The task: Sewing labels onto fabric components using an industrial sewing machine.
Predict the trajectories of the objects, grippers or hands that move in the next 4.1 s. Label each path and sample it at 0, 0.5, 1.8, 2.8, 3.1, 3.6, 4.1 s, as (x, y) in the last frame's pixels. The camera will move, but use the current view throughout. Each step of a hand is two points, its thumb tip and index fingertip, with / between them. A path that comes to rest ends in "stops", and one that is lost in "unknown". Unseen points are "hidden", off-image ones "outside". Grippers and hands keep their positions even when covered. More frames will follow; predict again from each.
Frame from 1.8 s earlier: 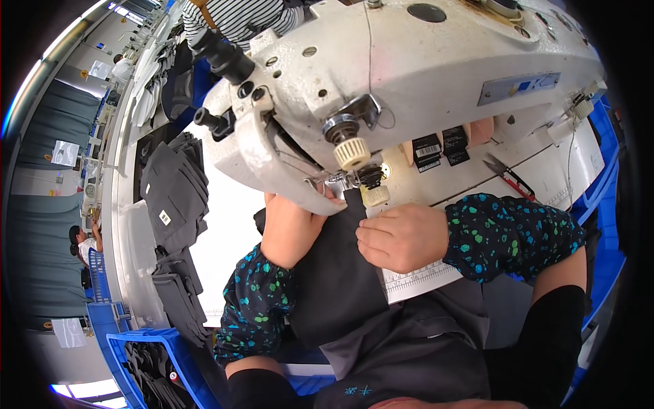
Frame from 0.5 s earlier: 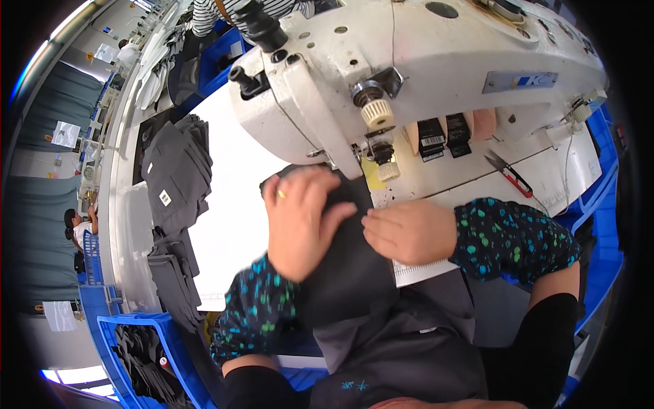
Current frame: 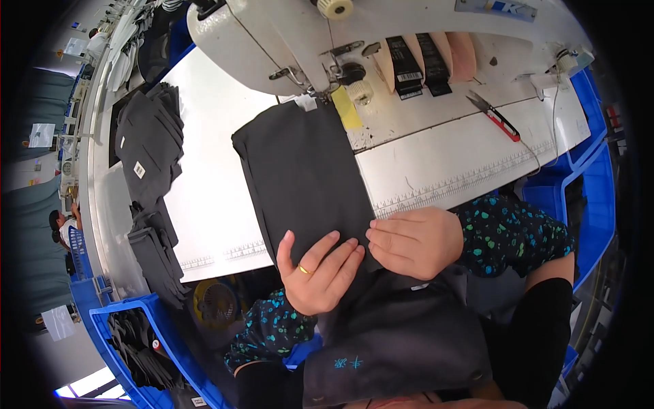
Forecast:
dark gray fabric piece with labels: (305, 189) (306, 190) (297, 179) (286, 170) (294, 157) (289, 136) (292, 136)
left hand: (350, 258)/(357, 250) (354, 261)/(357, 250) (269, 104)/(264, 93) (297, 97)/(299, 86) (304, 108)/(305, 98) (301, 75)/(301, 63) (295, 86)/(293, 73)
right hand: (387, 257)/(380, 245) (390, 270)/(384, 257) (367, 217)/(362, 207) (350, 151)/(341, 143) (355, 162)/(357, 153) (342, 141)/(359, 136) (350, 145)/(358, 137)

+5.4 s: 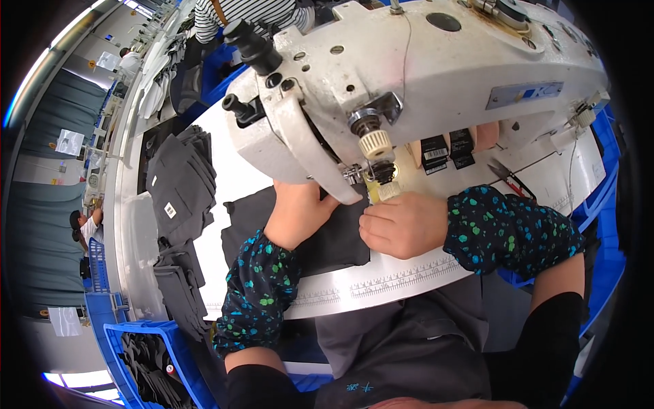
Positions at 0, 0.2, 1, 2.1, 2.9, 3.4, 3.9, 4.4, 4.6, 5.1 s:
dark gray fabric piece with labels: (312, 243) (311, 244) (311, 236) (288, 222) (267, 205) (270, 203) (273, 203) (272, 206) (272, 203) (266, 197)
left hand: (343, 188)/(333, 180) (341, 187)/(332, 180) (347, 175)/(332, 163) (351, 247)/(355, 241) (345, 205)/(350, 199) (348, 210)/(353, 202) (340, 227)/(356, 206) (338, 223)/(359, 205) (335, 222)/(357, 204) (332, 200)/(349, 184)
right hand: (380, 238)/(370, 229) (379, 238)/(374, 230) (383, 224)/(377, 217) (386, 247)/(383, 241) (376, 204)/(377, 199) (381, 203)/(377, 199) (388, 205)/(381, 202) (391, 208)/(385, 206) (388, 208)/(386, 205) (386, 196)/(393, 186)

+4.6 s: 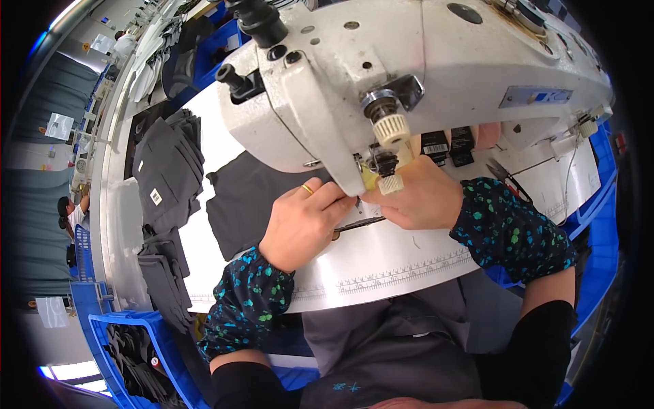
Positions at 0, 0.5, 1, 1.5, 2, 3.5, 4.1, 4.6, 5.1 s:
dark gray fabric piece with labels: (263, 192) (256, 185) (253, 184) (253, 181) (248, 183) (319, 285) (324, 287) (299, 278) (308, 232)
left hand: (328, 214)/(352, 197) (325, 191)/(344, 175) (326, 188)/(345, 172) (324, 182)/(340, 167) (305, 190)/(294, 188) (309, 237)/(304, 234) (309, 229)/(311, 238) (315, 218)/(314, 223) (335, 180)/(327, 160)
right hand: (383, 202)/(382, 200) (382, 189)/(389, 180) (382, 192)/(388, 176) (379, 189)/(385, 175) (377, 198)/(377, 184) (354, 241)/(372, 221) (363, 254)/(372, 247) (371, 271)/(359, 262) (368, 242)/(360, 225)

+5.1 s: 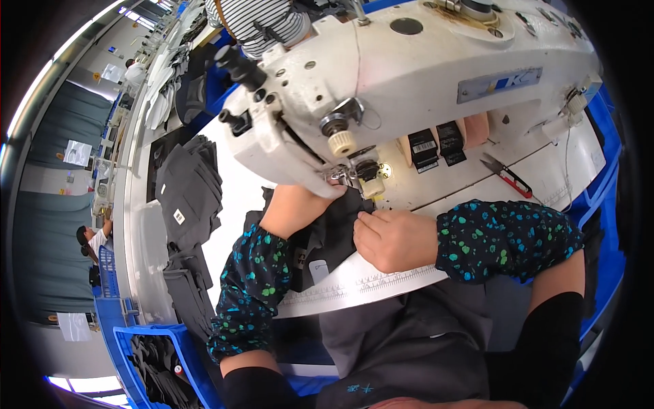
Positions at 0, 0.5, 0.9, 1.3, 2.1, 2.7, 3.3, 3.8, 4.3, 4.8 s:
dark gray fabric piece with labels: (317, 240) (320, 231) (319, 228) (276, 226) (282, 230) (267, 217) (262, 207) (278, 211) (277, 214) (275, 216)
left hand: (339, 191)/(331, 173) (332, 187)/(331, 174) (327, 184)/(324, 173) (343, 218)/(337, 197) (344, 225)/(353, 200) (331, 200)/(336, 188) (329, 184)/(324, 185) (234, 195)/(231, 193) (292, 251)/(277, 241) (292, 235)/(287, 237)
right hand: (374, 246)/(364, 231) (366, 236)/(366, 224) (366, 234)/(369, 228) (367, 225)/(368, 220) (378, 247)/(381, 232) (368, 220)/(365, 204) (369, 217)/(369, 206) (360, 218)/(357, 197) (366, 215)/(364, 199) (359, 235)/(350, 210)

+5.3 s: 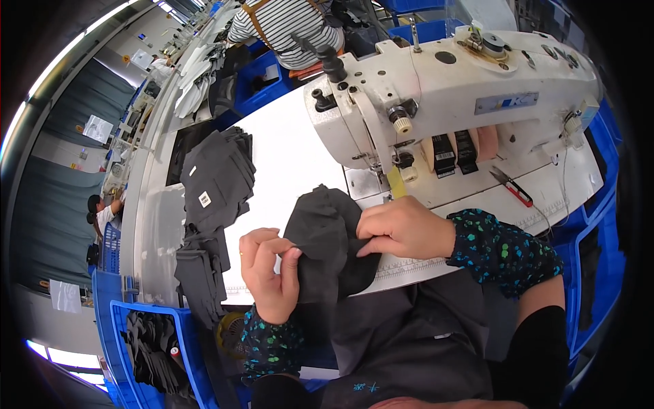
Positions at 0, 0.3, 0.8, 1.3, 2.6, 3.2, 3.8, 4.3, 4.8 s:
dark gray fabric piece with labels: (327, 243) (341, 252) (342, 244) (346, 248) (326, 250) (344, 236) (345, 232) (344, 230) (358, 222)
left hand: (293, 244)/(285, 248) (306, 246)/(306, 249) (318, 248)/(314, 251) (325, 250)/(316, 255) (354, 204)/(351, 200) (361, 192)/(357, 186) (371, 186)/(362, 172) (361, 183)/(362, 172) (350, 199)/(355, 182)
right hand: (361, 253)/(369, 239) (371, 266)/(390, 249) (369, 270)/(364, 238) (366, 250)/(370, 238) (383, 255)/(386, 250) (394, 244)/(392, 233) (392, 236)/(388, 221) (396, 227)/(390, 216) (397, 224)/(392, 213)

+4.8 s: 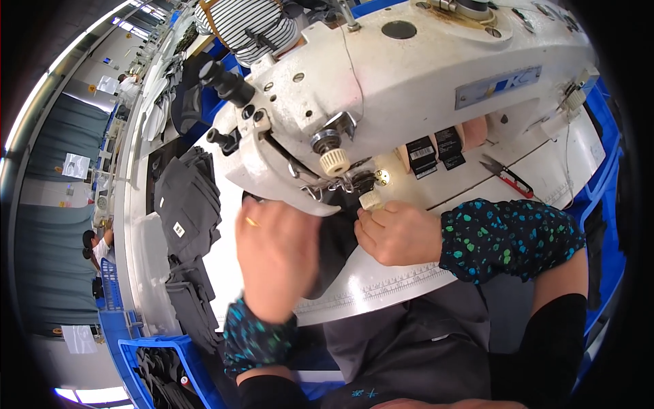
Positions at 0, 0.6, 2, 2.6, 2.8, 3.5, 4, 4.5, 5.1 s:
dark gray fabric piece with labels: (329, 240) (274, 235) (253, 206) (304, 290) (322, 293) (373, 260) (434, 251) (593, 242) (579, 220)
left hand: (311, 223)/(314, 203) (346, 239)/(347, 214) (328, 200)/(323, 196) (248, 304)/(240, 288) (291, 297)/(286, 286) (292, 271)/(290, 273) (367, 302)/(347, 264) (350, 292)/(339, 262) (354, 293)/(342, 265)
right hand: (373, 235)/(367, 224) (377, 253)/(375, 239) (371, 220)/(365, 209) (365, 265)/(363, 257) (354, 283)/(349, 270) (386, 320)/(359, 278) (415, 293)/(399, 270) (586, 269)/(590, 247) (562, 234)/(571, 212)

